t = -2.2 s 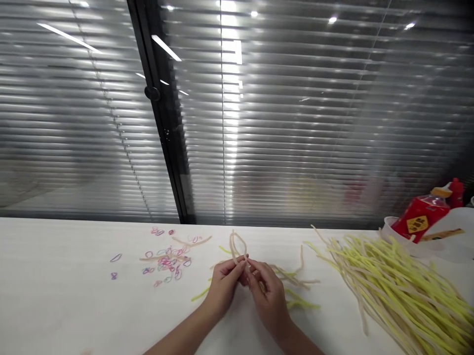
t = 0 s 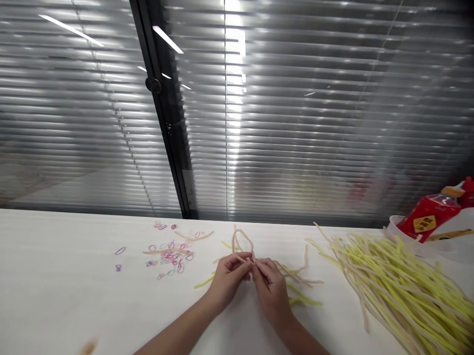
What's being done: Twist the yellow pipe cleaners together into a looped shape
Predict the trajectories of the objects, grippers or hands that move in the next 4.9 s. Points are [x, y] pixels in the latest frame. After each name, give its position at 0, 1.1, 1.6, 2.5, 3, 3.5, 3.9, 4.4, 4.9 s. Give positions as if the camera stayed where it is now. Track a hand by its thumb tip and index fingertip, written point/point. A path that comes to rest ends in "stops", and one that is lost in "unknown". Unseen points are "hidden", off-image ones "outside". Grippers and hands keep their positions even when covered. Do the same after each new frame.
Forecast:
beige pipe cleaner: [244, 248] [236, 246] [232, 248] [233, 246] [232, 249] [231, 251] [231, 251] [229, 257] [228, 260]
left hand: [251, 262]/[253, 256] [246, 257]/[248, 258] [247, 258]/[248, 256] [246, 257]/[243, 266] [248, 260]/[244, 268] [249, 260]/[245, 267] [249, 261]/[248, 266] [249, 262]/[249, 258] [247, 261]/[248, 259]
right hand: [255, 266]/[248, 269] [247, 274]/[244, 260] [251, 270]/[247, 258] [248, 275]/[247, 272] [253, 270]/[247, 267] [254, 268]/[248, 266] [255, 267]/[249, 266] [255, 267]/[250, 265] [255, 265]/[249, 260]

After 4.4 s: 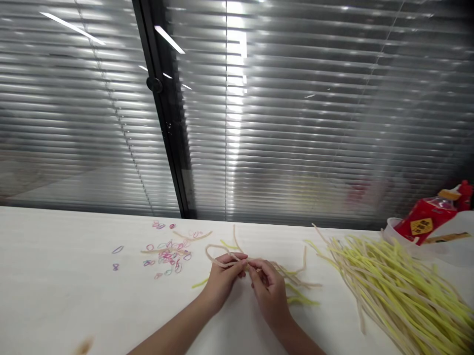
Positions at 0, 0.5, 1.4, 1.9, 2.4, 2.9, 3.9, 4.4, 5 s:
beige pipe cleaner: [227, 257] [226, 261] [227, 261] [227, 259] [229, 259] [237, 263] [253, 262] [256, 264] [261, 265]
left hand: [247, 262]/[247, 258] [245, 261]/[245, 259] [246, 263]/[247, 261] [245, 263]/[245, 260] [245, 262]/[245, 258] [248, 271]/[241, 257] [253, 271]/[245, 248] [254, 273]/[251, 256] [254, 271]/[251, 292]
right hand: [253, 267]/[248, 265] [252, 266]/[247, 261] [253, 265]/[246, 264] [248, 270]/[246, 265] [252, 268]/[248, 266] [261, 259]/[259, 266] [274, 255]/[271, 259] [276, 254]/[274, 259] [266, 258]/[266, 255]

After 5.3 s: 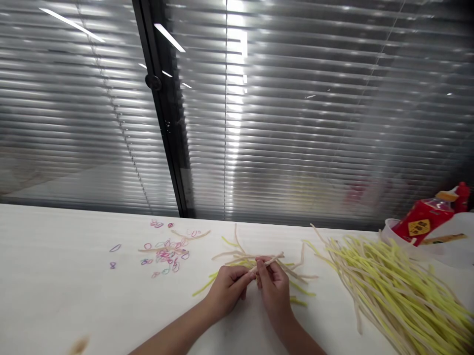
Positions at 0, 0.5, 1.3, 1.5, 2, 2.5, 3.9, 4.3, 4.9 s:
beige pipe cleaner: [260, 266] [264, 266] [266, 265] [266, 265] [263, 262] [261, 262] [260, 261] [253, 261] [246, 268]
left hand: [254, 273]/[252, 291] [254, 271]/[258, 279] [255, 277]/[260, 286] [255, 275]/[259, 286] [251, 267]/[256, 276] [250, 270]/[250, 281] [245, 260]/[246, 255] [245, 261]/[246, 254] [248, 268]/[250, 262]
right hand: [260, 261]/[256, 262] [268, 258]/[265, 257] [272, 257]/[267, 256] [271, 257]/[267, 255] [263, 261]/[263, 260] [262, 264]/[259, 257] [278, 257]/[272, 251] unknown

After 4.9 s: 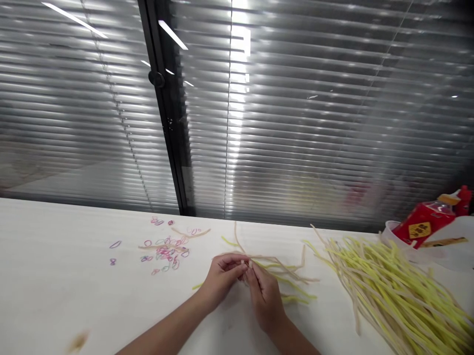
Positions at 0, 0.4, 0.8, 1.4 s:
right hand: [250, 270]/[241, 271] [250, 269]/[241, 262] [253, 269]/[250, 261] [252, 269]/[244, 269]

